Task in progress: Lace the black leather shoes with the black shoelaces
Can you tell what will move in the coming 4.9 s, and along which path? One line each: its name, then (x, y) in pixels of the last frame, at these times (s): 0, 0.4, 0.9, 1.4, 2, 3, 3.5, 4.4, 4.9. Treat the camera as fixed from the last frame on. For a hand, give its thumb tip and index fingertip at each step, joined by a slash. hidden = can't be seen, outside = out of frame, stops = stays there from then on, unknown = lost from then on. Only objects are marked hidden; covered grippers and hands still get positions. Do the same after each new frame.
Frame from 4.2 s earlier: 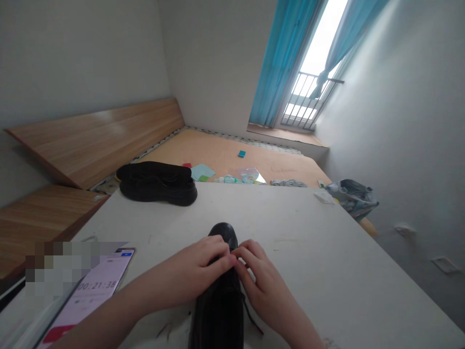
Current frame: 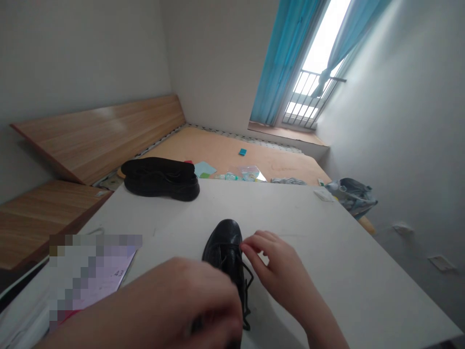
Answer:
black leather shoe: (224, 276) (219, 296) (220, 289) (220, 289) (223, 293) (224, 283) (223, 284) (223, 280) (224, 289)
black shoelace: (243, 273) (246, 277) (249, 259) (297, 238) (272, 289) (258, 250) stops
black insole: hidden hidden hidden hidden hidden hidden hidden (264, 279) (258, 268)
right hand: (240, 254)/(240, 265) (244, 235)/(243, 251) (270, 266)/(272, 277) (366, 237)/(366, 249) (269, 266)/(263, 279) (224, 324)/(219, 310) (220, 308)/(213, 294) (307, 243)/(306, 253) (267, 276)/(258, 276)

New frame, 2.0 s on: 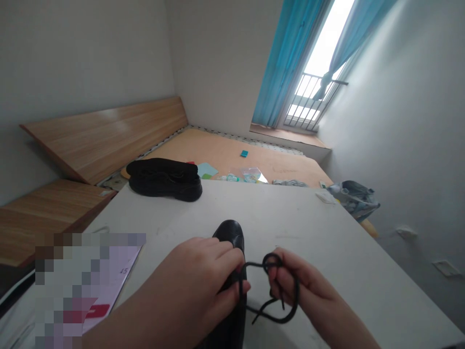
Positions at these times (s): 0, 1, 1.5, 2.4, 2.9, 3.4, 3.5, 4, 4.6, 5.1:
black leather shoe: (226, 291) (226, 282) (225, 283) (225, 279) (226, 288) (215, 291) (215, 293) (211, 297) stops
black shoelace: (275, 286) (261, 248) (261, 248) (261, 248) (261, 248) (261, 248) (261, 248) (261, 248) (261, 248) (263, 252)
black insole: hidden hidden hidden (266, 277) (260, 266) (247, 284) (249, 285) (238, 283) stops
left hand: (237, 284)/(236, 283) (221, 262)/(225, 268) (219, 265)/(225, 270) (226, 276)/(237, 274) (226, 291)/(236, 283) (219, 278)/(223, 282) (217, 277)/(221, 280) (214, 274)/(217, 273) (222, 275)/(236, 266) (223, 278)/(237, 266)
right hand: (271, 265)/(265, 278) (226, 322)/(221, 309) (221, 308)/(214, 294) (309, 242)/(307, 252) (269, 274)/(260, 274) (281, 285)/(252, 263) (277, 294)/(246, 278) (263, 298)/(232, 293) (262, 274)/(266, 242) (271, 244)/(267, 251)

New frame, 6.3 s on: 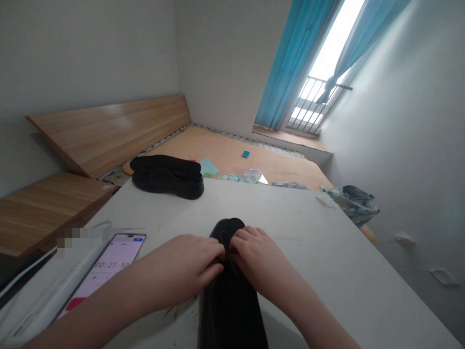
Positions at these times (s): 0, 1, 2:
black leather shoe: (211, 299) (208, 315) (205, 328)
left hand: (219, 266)/(220, 270) (228, 266)/(225, 272) (237, 297)/(235, 301)
right hand: (233, 254)/(231, 258) (247, 291)/(235, 298) (286, 301)/(276, 315)

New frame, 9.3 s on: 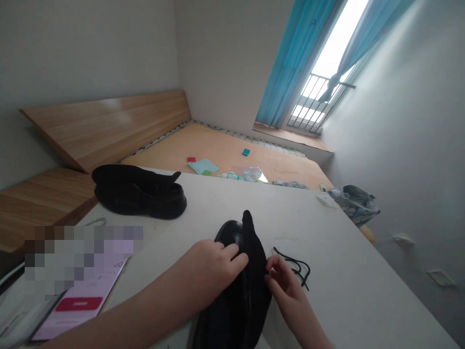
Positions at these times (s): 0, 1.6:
black leather shoe: (224, 296) (234, 299)
black insole: (256, 279) (241, 317)
left hand: (227, 267)/(236, 270) (213, 274)/(250, 277)
right hand: (261, 273)/(266, 274) outside

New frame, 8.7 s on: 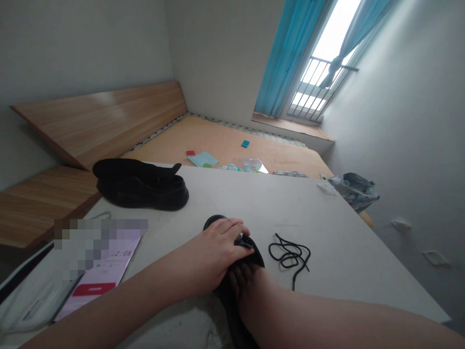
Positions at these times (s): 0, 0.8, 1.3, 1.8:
black shoelace: (290, 256) (290, 256) (287, 258) (281, 248)
left hand: (226, 260)/(254, 256) (240, 272)/(254, 264) (260, 331)/(257, 328) (234, 314)/(229, 318)

